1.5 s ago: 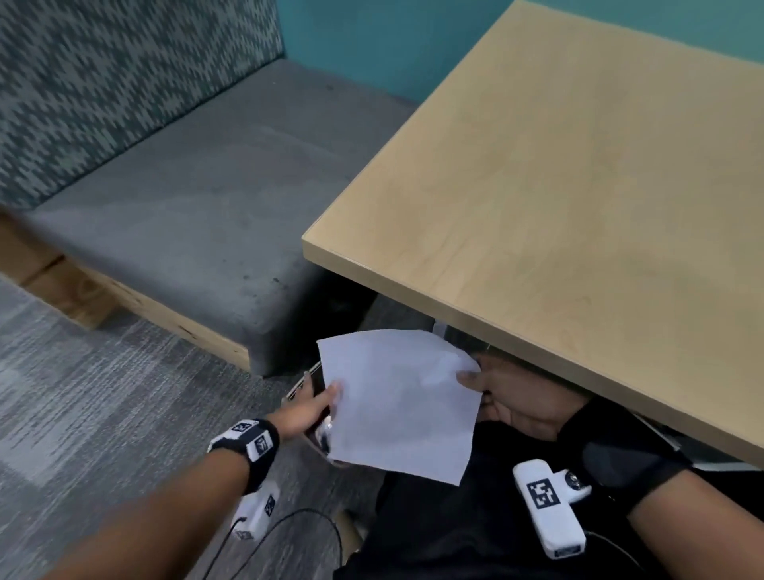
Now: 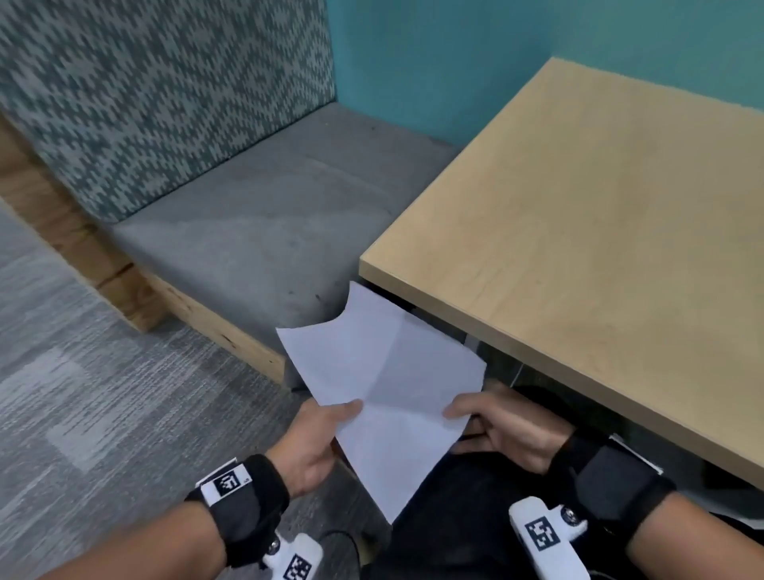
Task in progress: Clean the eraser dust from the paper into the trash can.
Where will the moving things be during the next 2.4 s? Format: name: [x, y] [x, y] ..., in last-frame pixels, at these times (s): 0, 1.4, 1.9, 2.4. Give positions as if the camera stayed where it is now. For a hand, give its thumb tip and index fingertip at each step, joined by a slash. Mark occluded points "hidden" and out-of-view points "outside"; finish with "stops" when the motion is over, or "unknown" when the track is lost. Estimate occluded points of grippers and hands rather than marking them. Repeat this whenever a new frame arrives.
white sheet of paper: [389, 389] [727, 382] outside outside
left hand: [364, 408]/[367, 392] [583, 332]/[638, 272] [700, 357]/[716, 301] [728, 388]/[727, 334]
right hand: [445, 406]/[430, 391] outside outside outside

